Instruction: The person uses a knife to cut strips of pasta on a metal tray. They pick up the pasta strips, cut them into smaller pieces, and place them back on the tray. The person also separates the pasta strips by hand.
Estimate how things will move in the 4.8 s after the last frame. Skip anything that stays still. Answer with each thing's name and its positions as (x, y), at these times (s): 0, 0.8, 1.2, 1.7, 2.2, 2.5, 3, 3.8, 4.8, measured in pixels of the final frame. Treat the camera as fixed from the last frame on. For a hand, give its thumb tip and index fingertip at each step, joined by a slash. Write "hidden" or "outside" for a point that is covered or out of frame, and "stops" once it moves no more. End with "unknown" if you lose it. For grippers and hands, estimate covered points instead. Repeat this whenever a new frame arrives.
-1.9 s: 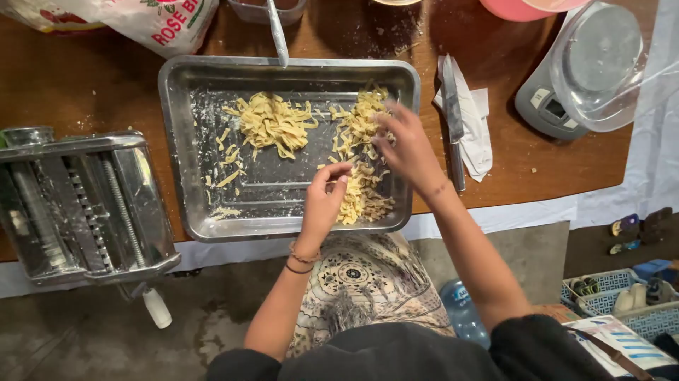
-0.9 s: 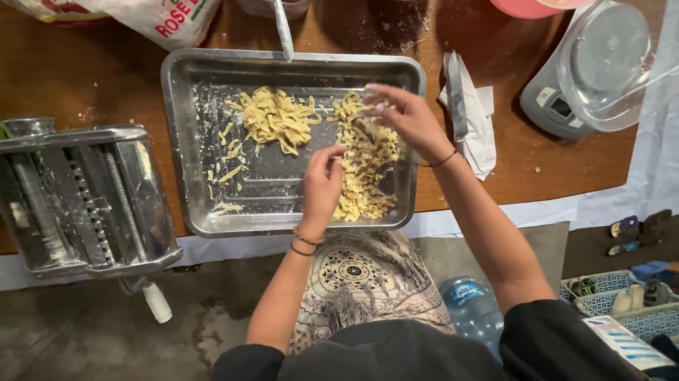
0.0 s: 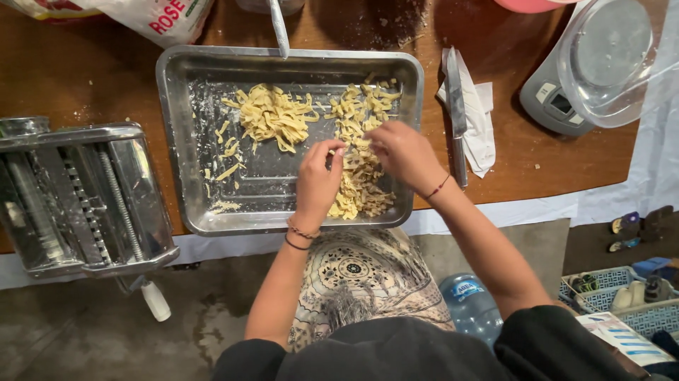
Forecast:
pile of short cut pasta pieces: (361, 157) (366, 136) (366, 136) (366, 136) (366, 136) (366, 136) (366, 136) (366, 136) (361, 151)
left hand: (342, 152)/(344, 148) (370, 156)/(368, 151) (379, 156)/(376, 151) (370, 152)/(372, 151) (369, 152)/(368, 152) (372, 157)/(369, 155) (369, 156)/(366, 155) (361, 154)/(358, 153) (355, 208)/(345, 180)
right hand: (373, 148)/(368, 141) (374, 153)/(370, 137) (383, 155)/(377, 131) (380, 158)/(373, 134) (378, 155)/(372, 145) (377, 153)/(374, 143) (375, 153)/(374, 144) (369, 157)/(365, 154) (360, 196)/(353, 161)

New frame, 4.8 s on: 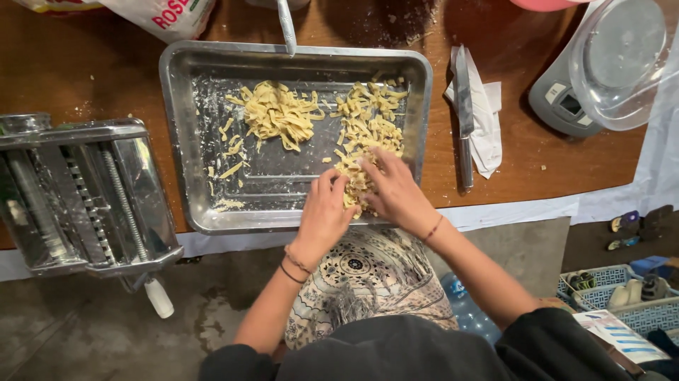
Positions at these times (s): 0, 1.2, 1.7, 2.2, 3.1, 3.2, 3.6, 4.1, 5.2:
pile of short cut pasta pieces: (367, 150) (366, 153) (367, 161) (367, 162) (365, 161) (364, 161) (366, 161) (366, 155) (355, 179)
left hand: (359, 207)/(350, 179) (351, 202)/(344, 183) (358, 190)/(353, 173) (347, 178)/(356, 173) (349, 185)/(351, 157) (353, 188)/(350, 155) (349, 179)/(349, 165) (350, 189)/(365, 176) (347, 209)/(341, 186)
right hand: (364, 196)/(358, 161) (371, 207)/(372, 185) (377, 192)/(369, 176) (384, 171)/(368, 164) (384, 175)/(377, 153) (386, 175)/(380, 152) (395, 169)/(378, 152) (390, 175)/(382, 154) (355, 209)/(357, 175)

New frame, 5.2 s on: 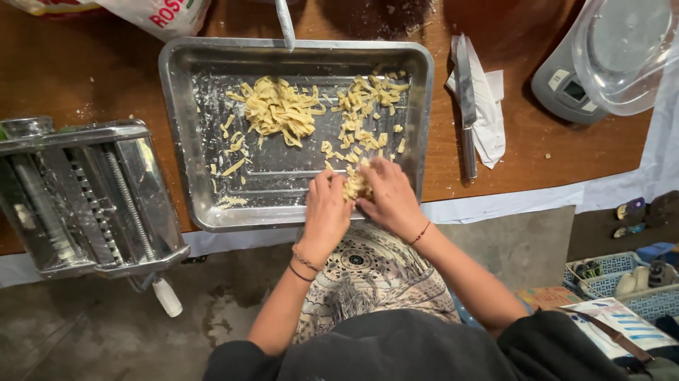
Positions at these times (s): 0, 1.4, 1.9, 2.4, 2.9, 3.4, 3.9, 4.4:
steel kitchen knife: (467, 107) (467, 107) (467, 107) (467, 107) (467, 107) (469, 106) (495, 120) (442, 138)
pile of short cut pasta pieces: (359, 175) (371, 161) (368, 157) (362, 150) stops
left hand: (351, 205)/(345, 182) (352, 176)/(359, 154) (348, 179)/(355, 162) (330, 180)/(337, 163) (315, 124)/(317, 118) (322, 113)/(320, 110) (327, 115)/(321, 112) (310, 96)/(304, 88)
right hand: (359, 204)/(360, 170) (392, 148)/(374, 133) (379, 157)/(377, 136) (390, 153)/(387, 140) (459, 144)/(476, 120) (462, 142)/(476, 131) (472, 137)/(465, 144) (430, 157)/(416, 146)

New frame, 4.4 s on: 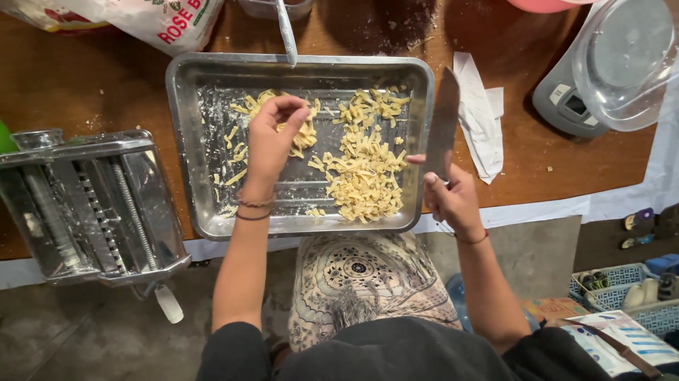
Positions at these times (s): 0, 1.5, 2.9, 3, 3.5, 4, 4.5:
steel kitchen knife: (439, 153) (304, 207) (195, 215) (194, 216) (194, 215) (241, 203) (373, 162)
small bunch of long pasta strips: (304, 106) (324, 187) (223, 192) (224, 193) (265, 185) (310, 175) (360, 165)
left hand: (310, 112)/(304, 104) (316, 199)/(316, 188) (226, 210)/(217, 203) (228, 210)/(219, 204) (220, 205)/(215, 197) (268, 191)/(264, 179) (366, 172)/(367, 166)
right hand: (427, 172)/(414, 161) (332, 210)/(311, 175) (232, 213)/(219, 188) (234, 214)/(220, 192) (233, 210)/(218, 189) (288, 203)/(265, 181) (402, 179)/(379, 157)

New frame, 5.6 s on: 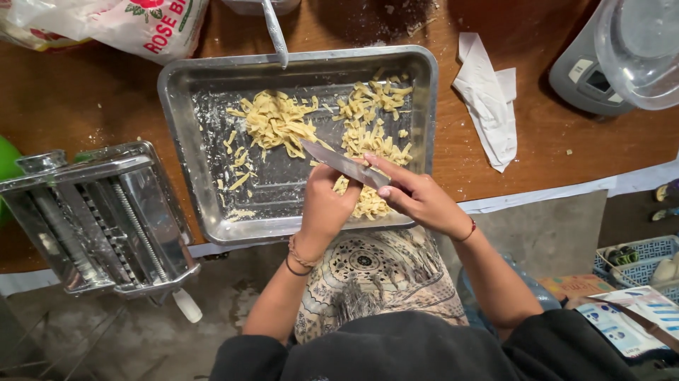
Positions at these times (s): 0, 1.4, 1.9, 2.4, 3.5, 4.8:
steel kitchen knife: (363, 174) (378, 165) (372, 179) (366, 182) (388, 179) (371, 183)
small bunch of long pasta strips: (359, 161) (362, 167) stops
left hand: (366, 176)/(369, 167) (360, 175)/(366, 169) (365, 178)/(369, 178) (367, 185)/(371, 178) (363, 181)/(373, 175) (368, 184)/(371, 185)
right hand: (382, 190)/(366, 158) (398, 184)/(377, 159) (391, 195)/(378, 153) (385, 193)/(366, 159) (396, 182)/(378, 152) (391, 198)/(376, 164)

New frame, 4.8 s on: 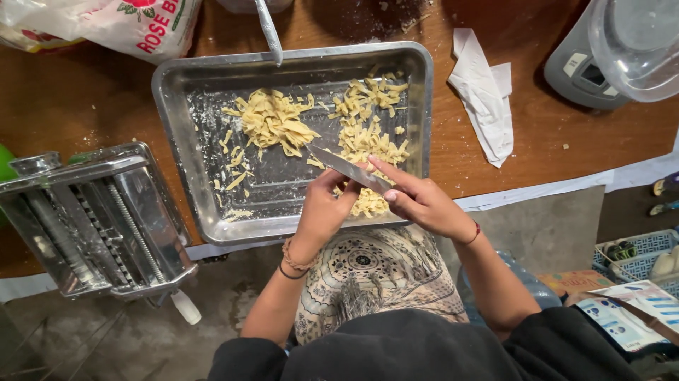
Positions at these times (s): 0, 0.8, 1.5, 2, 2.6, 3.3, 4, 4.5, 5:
steel kitchen knife: (368, 179) (368, 173) (367, 173) (362, 183) (362, 184) (372, 188) (371, 182) (371, 185) (377, 191)
right hand: (388, 194)/(372, 160) (386, 189)/(368, 166) (387, 190)/(372, 157) (380, 194)/(361, 159) (381, 196)/(359, 168) (390, 198)/(371, 165) (391, 198)/(378, 157) (391, 200)/(368, 176) (396, 203)/(378, 166)

